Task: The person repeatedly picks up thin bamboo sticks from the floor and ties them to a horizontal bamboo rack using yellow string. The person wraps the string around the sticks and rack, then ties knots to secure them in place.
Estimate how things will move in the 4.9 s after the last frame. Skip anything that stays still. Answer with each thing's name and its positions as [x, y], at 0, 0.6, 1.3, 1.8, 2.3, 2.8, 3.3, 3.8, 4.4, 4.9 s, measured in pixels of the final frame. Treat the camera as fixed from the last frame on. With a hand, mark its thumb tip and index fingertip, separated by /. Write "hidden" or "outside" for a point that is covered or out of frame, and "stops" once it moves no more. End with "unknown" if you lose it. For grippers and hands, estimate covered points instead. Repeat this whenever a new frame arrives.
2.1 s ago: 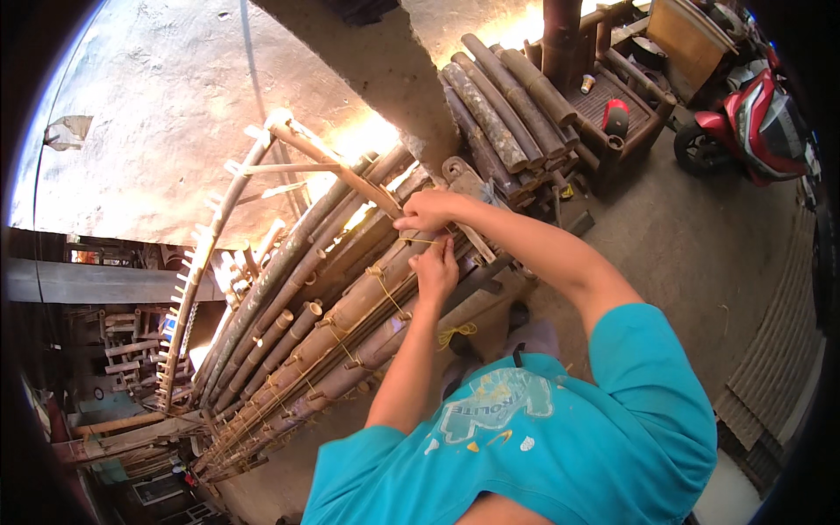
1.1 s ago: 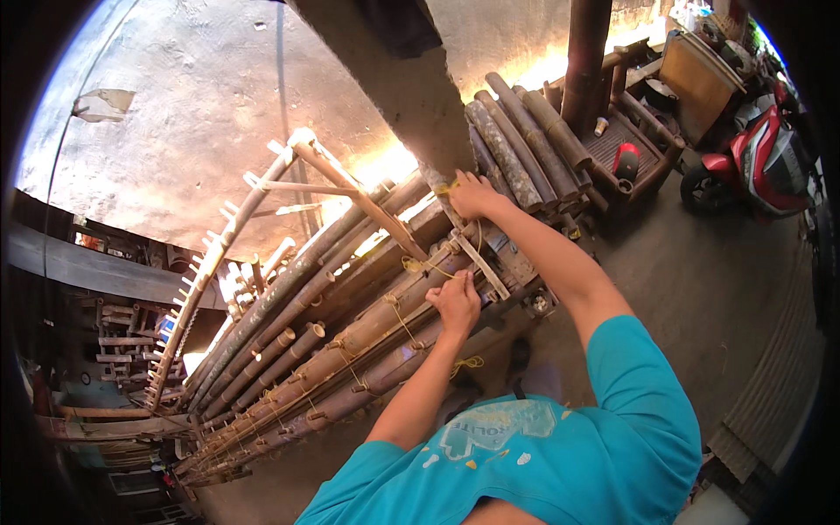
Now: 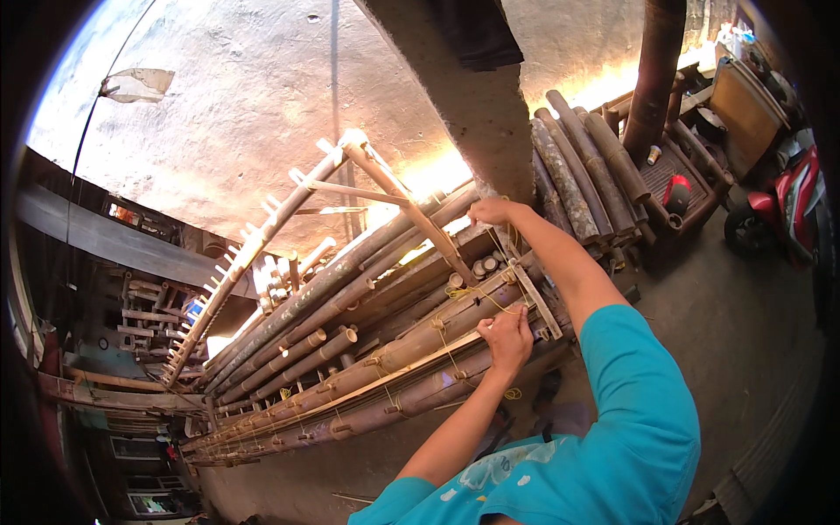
yellow string: [496, 299] [488, 300] [523, 328] [510, 315] stops
yellow string: [386, 387] [386, 387] [386, 389] [386, 390] [352, 387] [375, 394] [383, 389] stops
yellow string: hidden hidden hidden [336, 411] [336, 411] [336, 412] [336, 413] [321, 435] [334, 414] [334, 414]
yellow string: hidden hidden hidden [296, 432] [296, 432] [296, 432] [296, 432] [296, 432] [284, 417] [275, 405]
left hand: [524, 309]/[524, 308] [519, 316]/[519, 314] [473, 245]/[468, 244] [391, 389]/[388, 377] [386, 379]/[391, 376] [360, 325]/[366, 326] [358, 404]/[351, 392] [339, 401]/[344, 400] [317, 362]/[321, 352] [311, 413]/[316, 406]
right hand: [468, 219]/[475, 226] [508, 255]/[536, 293] [545, 385]/[549, 396] [425, 412]/[408, 419] [335, 351]/[347, 369] [391, 437]/[403, 437] [342, 430]/[336, 431] [317, 443]/[334, 448] [326, 466]/[328, 459] [265, 398]/[283, 396]

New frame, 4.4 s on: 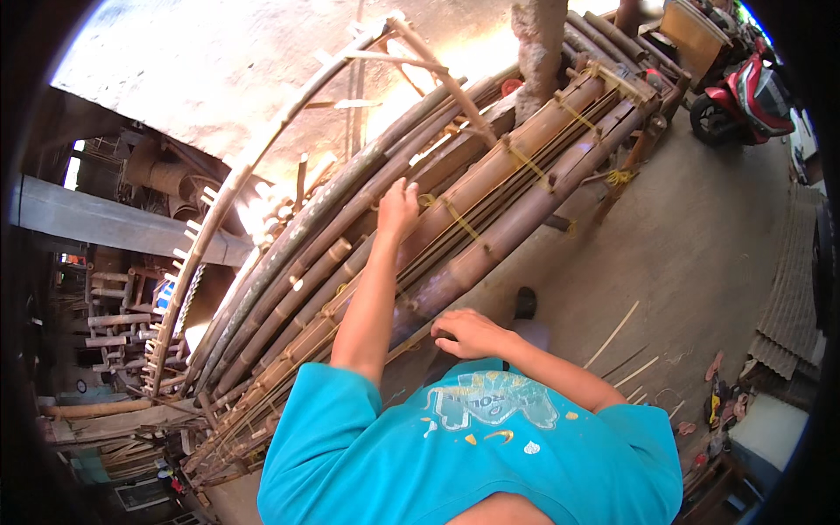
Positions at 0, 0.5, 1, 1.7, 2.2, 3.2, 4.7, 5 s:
yellow string: [372, 269] [351, 258] [396, 289] [390, 285] stops
yellow string: [338, 331] [338, 331] [338, 331] [340, 342] [319, 360] [300, 368] stops
yellow string: hidden [296, 372] [296, 372] [296, 372] [296, 372] [314, 373] [292, 377] [292, 377]
left hand: [408, 184]/[404, 181] [395, 274]/[398, 266] [379, 259]/[389, 262] [350, 326]/[345, 317] [337, 323]/[342, 320] [309, 363]/[306, 358] [278, 383]/[279, 377] [278, 383]/[278, 376]
right hand: [440, 343]/[437, 334] [335, 248]/[355, 250] [405, 346]/[425, 353] [370, 331]/[361, 340] [300, 358]/[322, 364] [282, 384]/[278, 394] [303, 402]/[299, 400] [312, 404]/[308, 399]

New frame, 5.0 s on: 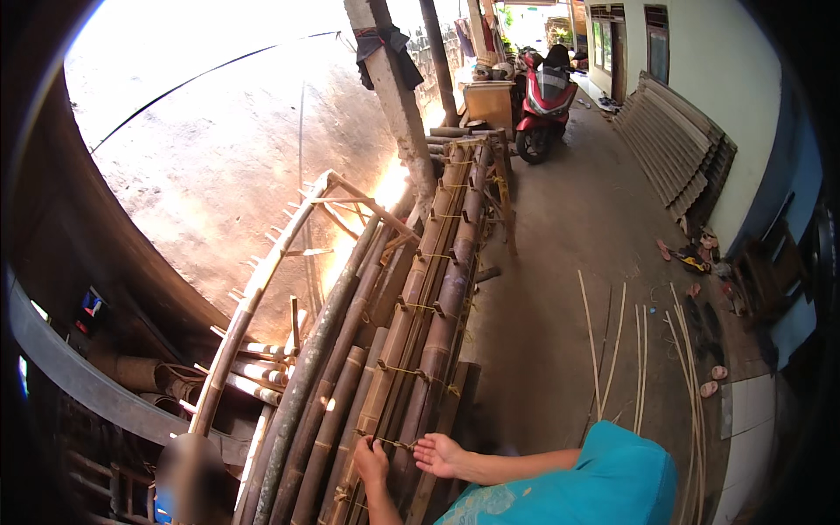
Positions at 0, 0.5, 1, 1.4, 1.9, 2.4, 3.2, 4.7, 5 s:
yellow string: [394, 444] [354, 453] [393, 451] [391, 444] [370, 493] stops
yellow string: hidden hidden hidden hidden [372, 509] [318, 498] outside stops
left hand: [375, 440]/[371, 436] [365, 453]/[363, 452] [360, 438]/[369, 438] [332, 416]/[334, 420] [367, 507]/[359, 504] [354, 503]/[355, 499] [297, 511]/[297, 509] outside outside
right hand: [424, 435]/[415, 442] [314, 450]/[330, 440] [415, 476]/[429, 477] [429, 475]/[442, 472] [412, 486]/[403, 491] [314, 516]/[333, 521] outside outside outside

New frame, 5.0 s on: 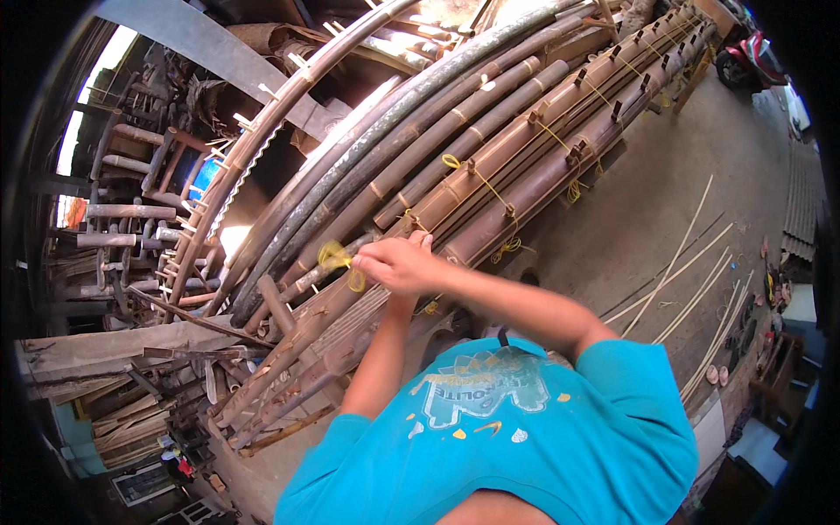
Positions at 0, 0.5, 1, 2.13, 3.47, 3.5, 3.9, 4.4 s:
long pale bamboo strip: [646, 298] [646, 298] [646, 298] [646, 298] [671, 290] [672, 289] [746, 281] [805, 183]
yellow string: [374, 260] [433, 251] [439, 239] [439, 239] hidden hidden hidden hidden
left hand: [432, 239]/[426, 235] [424, 232]/[426, 235] [377, 189]/[372, 186] [349, 235]/[359, 235] [618, 349]/[619, 344] [618, 350]/[619, 344] [614, 329]/[604, 330] [688, 229]/[683, 219]
right hand: [362, 260]/[374, 269] [448, 308]/[460, 305] [430, 337]/[424, 327] [389, 349]/[406, 351] [611, 315]/[613, 320] [611, 316]/[612, 321] [695, 310]/[697, 314] [771, 208]/[766, 205]

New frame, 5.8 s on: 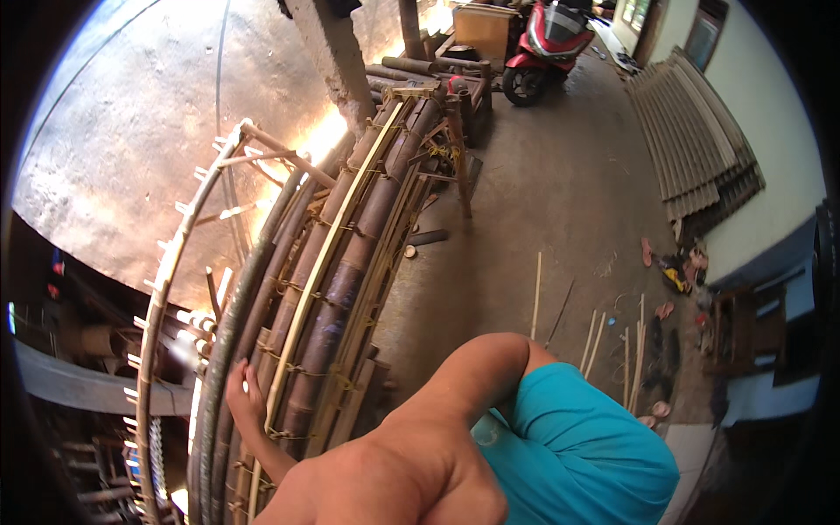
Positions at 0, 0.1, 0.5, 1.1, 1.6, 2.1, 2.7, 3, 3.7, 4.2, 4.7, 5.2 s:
long pale bamboo strip: [298, 322] [301, 311] [320, 253] [355, 202] [361, 185] [360, 191] [360, 203] stops
yellow string: hidden hidden hidden [403, 102] [403, 102] [403, 102] [403, 102] [403, 102] [387, 113] [415, 104] [407, 99] [407, 99]
yellow string: hidden hidden [389, 130] [389, 130] [389, 130] [372, 142] [388, 116] [385, 138] [385, 126] stops
yellow string: hidden hidden hidden hidden hidden hidden hidden hidden [367, 165] [367, 165] [367, 165] [310, 184]
left hand: [248, 369]/[243, 361] [266, 340]/[262, 334] [312, 246]/[308, 244] [373, 164]/[364, 162] [380, 152]/[377, 154] [385, 138]/[383, 142] [340, 118]/[347, 122] [349, 142]/[343, 151] [404, 111]/[404, 115] [397, 97]/[400, 101] [343, 122]/[338, 126] [365, 185]/[360, 193]
right hand: outside outside [375, 203]/[350, 208] [504, 199]/[505, 205] [417, 154]/[414, 163] [350, 128]/[355, 131] [419, 143]/[430, 150] [425, 158]/[425, 162] [365, 95]/[369, 98] [436, 117]/[447, 123] [420, 158]/[414, 158] [312, 154]/[314, 169]

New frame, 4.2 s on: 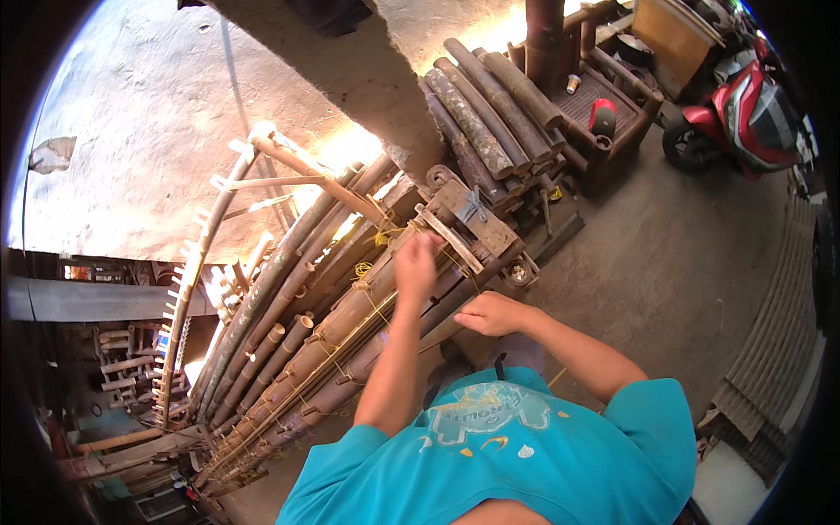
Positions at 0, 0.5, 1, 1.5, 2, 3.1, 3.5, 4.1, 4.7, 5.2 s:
yellow string: [453, 262] [446, 243] [446, 243] [446, 243] [446, 243] [446, 243] [446, 243] [446, 243] hidden hidden
yellow string: [333, 358] [333, 358] [272, 362] [338, 369] [331, 358] stops
yellow string: hidden hidden [265, 427] [265, 427] hidden hidden [283, 417] [243, 418] [272, 417] [272, 417]
yellow string: hidden hidden hidden hidden hidden hidden hidden [245, 448] [233, 442] [223, 438]
left hand: [429, 237]/[436, 237] [336, 253]/[336, 243] [343, 351]/[342, 345] [324, 346]/[331, 343] [288, 334]/[285, 326] [268, 335]/[276, 330] [264, 390]/[268, 387] [278, 405]/[283, 401] [259, 368]/[264, 361] [263, 423]/[264, 415]
right hand: [461, 320]/[478, 326] [404, 372]/[401, 363] [266, 354]/[276, 351] [353, 408]/[369, 410] [337, 427]/[337, 420] [328, 433]/[340, 431] [308, 429]/[303, 429] [254, 439]/[271, 442] [293, 458]/[294, 451] [229, 424]/[240, 419]

